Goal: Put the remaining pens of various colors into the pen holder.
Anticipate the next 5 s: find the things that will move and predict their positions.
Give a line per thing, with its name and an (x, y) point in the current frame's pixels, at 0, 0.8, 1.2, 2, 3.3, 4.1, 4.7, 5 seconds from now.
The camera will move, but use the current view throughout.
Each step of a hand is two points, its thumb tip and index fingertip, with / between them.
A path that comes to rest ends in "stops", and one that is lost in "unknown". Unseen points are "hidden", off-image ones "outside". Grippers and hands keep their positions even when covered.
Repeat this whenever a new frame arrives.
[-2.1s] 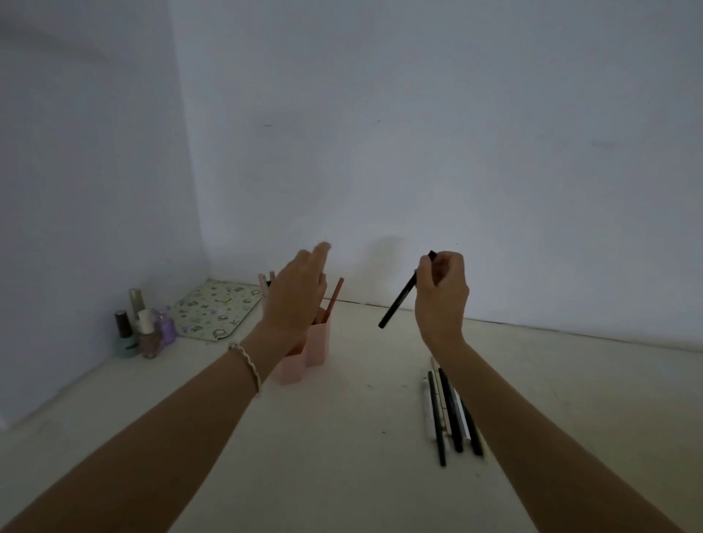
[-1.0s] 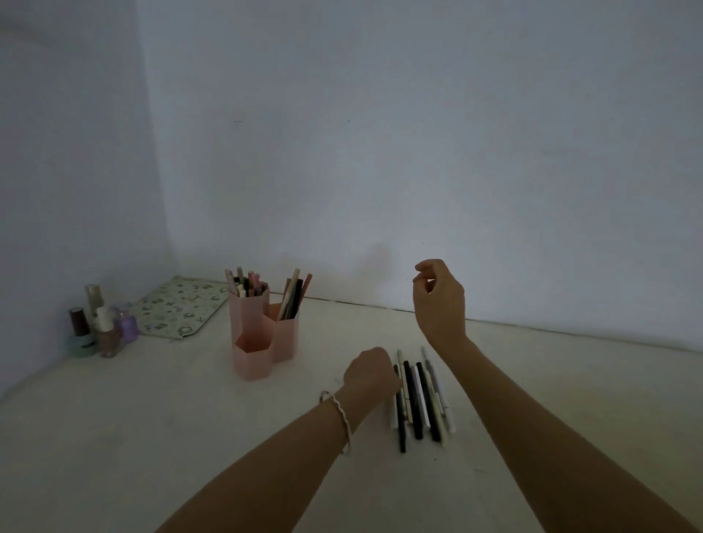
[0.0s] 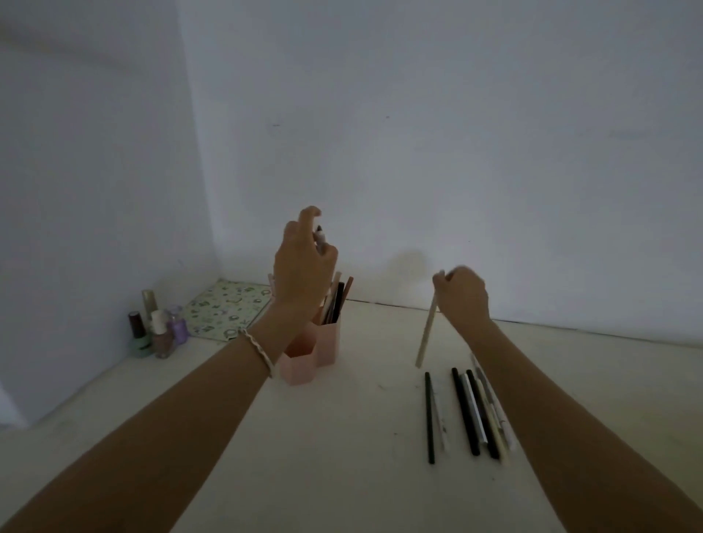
short white pen: (321, 242) (317, 289) (316, 308) (316, 308) hidden hidden hidden hidden
slim beige pen: (428, 323) (364, 309) (334, 303) (334, 303) hidden hidden hidden hidden
thin black pen: (429, 418) (429, 418) (429, 419) (371, 389) (311, 298) stops
thin white pen: (438, 415) (438, 415) (438, 415) (465, 417) (331, 286) hidden hidden hidden
thick black pen: (466, 412) (466, 412) (466, 412) (466, 412) (466, 412) (474, 428) (426, 348) (395, 298)
slim white pen: (504, 424) (504, 424) (504, 424) (504, 424) (504, 424) (504, 424) (511, 425) (492, 360)
left hand: (323, 242)/(320, 215) (325, 285)/(328, 270) (419, 392)/(412, 379) (379, 345)/(380, 312) (291, 261)/(303, 249) (459, 394)/(453, 382) (425, 332)/(419, 292) (395, 286)/(389, 237)
right hand: (444, 272)/(446, 292) (363, 273)/(356, 271) (445, 282)/(441, 272) (456, 354)/(451, 346) (350, 265)/(352, 251) (503, 311)/(497, 292) (495, 387)/(505, 385) (485, 347)/(492, 343)

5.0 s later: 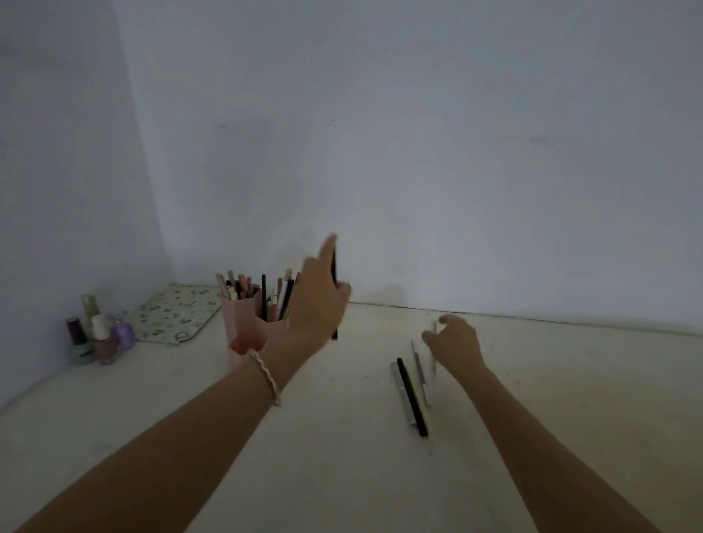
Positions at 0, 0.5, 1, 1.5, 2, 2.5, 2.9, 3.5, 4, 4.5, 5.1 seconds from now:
thick black pen: (334, 290) (311, 293) (289, 296) (269, 299) (269, 299) (269, 299) (269, 299) (269, 299) (269, 299) (269, 299) hidden
slim white pen: (434, 346) (364, 296) (286, 286) (279, 301) (279, 301) (279, 301) hidden hidden hidden hidden hidden
silver-white pen: (403, 393) (403, 393) (403, 393) (374, 395) (371, 414) (334, 289) (259, 256) (264, 290) (267, 308) (267, 308) hidden
slim gray pen: (421, 371) (421, 371) (421, 371) (421, 371) (421, 371) (404, 353) (366, 285) (296, 273) hidden hidden hidden
thick black pen: (412, 397) (412, 397) (412, 397) (412, 397) (412, 397) (412, 397) (412, 397) (412, 397) (412, 397) (372, 399) (288, 238)
cream pen: (422, 403) (422, 403) (422, 403) (422, 403) (422, 403) (422, 403) (422, 403) (422, 403) (422, 403) (422, 403) (398, 362)
left hand: (341, 281)/(334, 234) (260, 284)/(263, 267) (261, 282)/(268, 266) (370, 371)/(353, 368) (372, 383)/(368, 367) (341, 271)/(342, 252) (265, 230)/(259, 219) (246, 275)/(254, 266) (309, 321)/(323, 316) (381, 379)/(380, 343) (298, 241)/(287, 189)
right hand: (430, 336)/(436, 332) (374, 281)/(385, 260) (280, 299)/(284, 283) (414, 301)/(410, 279) (429, 316)/(422, 298) (413, 358)/(416, 347) (374, 271)/(369, 260) (315, 265)/(331, 233) (360, 286)/(365, 254) (431, 311)/(437, 292) (392, 345)/(399, 331)

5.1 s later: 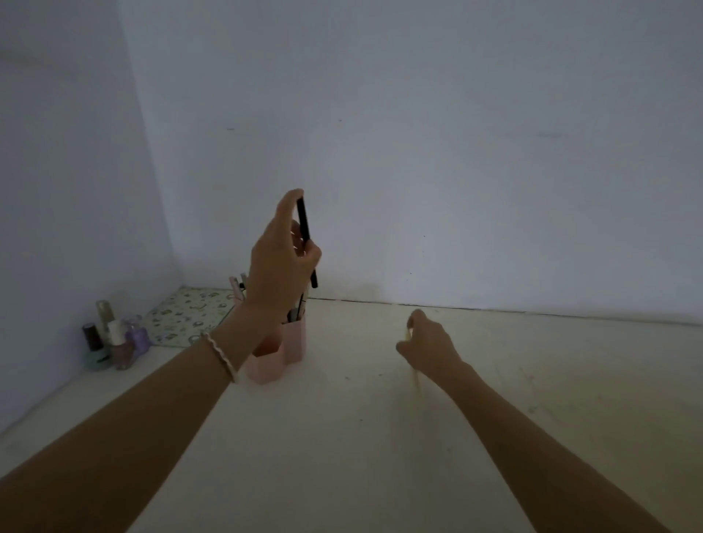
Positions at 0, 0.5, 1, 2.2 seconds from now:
pink hexagonal pen holder: (277, 346) (277, 346) (277, 346) (256, 286)
thick black pen: (308, 242) (293, 275) (283, 298) (283, 298)
cream pen: (414, 360) (358, 289) (284, 293) (273, 271)
left hand: (311, 243)/(300, 192) (288, 293)/(290, 275) (239, 278)/(244, 245) (254, 297)/(240, 287)
right hand: (405, 343)/(411, 329) (378, 273)/(389, 253) (298, 286)/(298, 269) (245, 312)/(290, 271)

